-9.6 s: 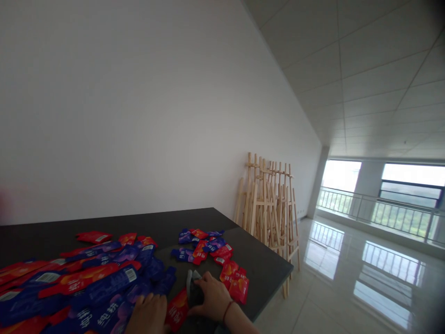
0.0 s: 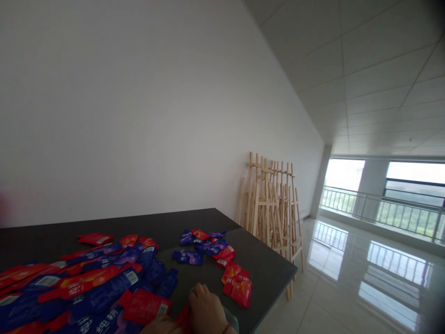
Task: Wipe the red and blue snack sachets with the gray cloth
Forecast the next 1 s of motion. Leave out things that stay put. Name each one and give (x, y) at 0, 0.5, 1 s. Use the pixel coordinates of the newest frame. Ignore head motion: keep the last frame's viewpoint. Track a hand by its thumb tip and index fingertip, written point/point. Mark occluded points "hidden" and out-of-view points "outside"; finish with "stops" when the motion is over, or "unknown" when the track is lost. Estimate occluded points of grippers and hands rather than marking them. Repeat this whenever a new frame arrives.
gray cloth: (228, 320) (226, 296) (200, 310)
red snack sachet: (145, 305) (181, 302) (152, 313)
right hand: (191, 308)/(188, 305) (204, 279)/(200, 271) (185, 272)/(189, 264)

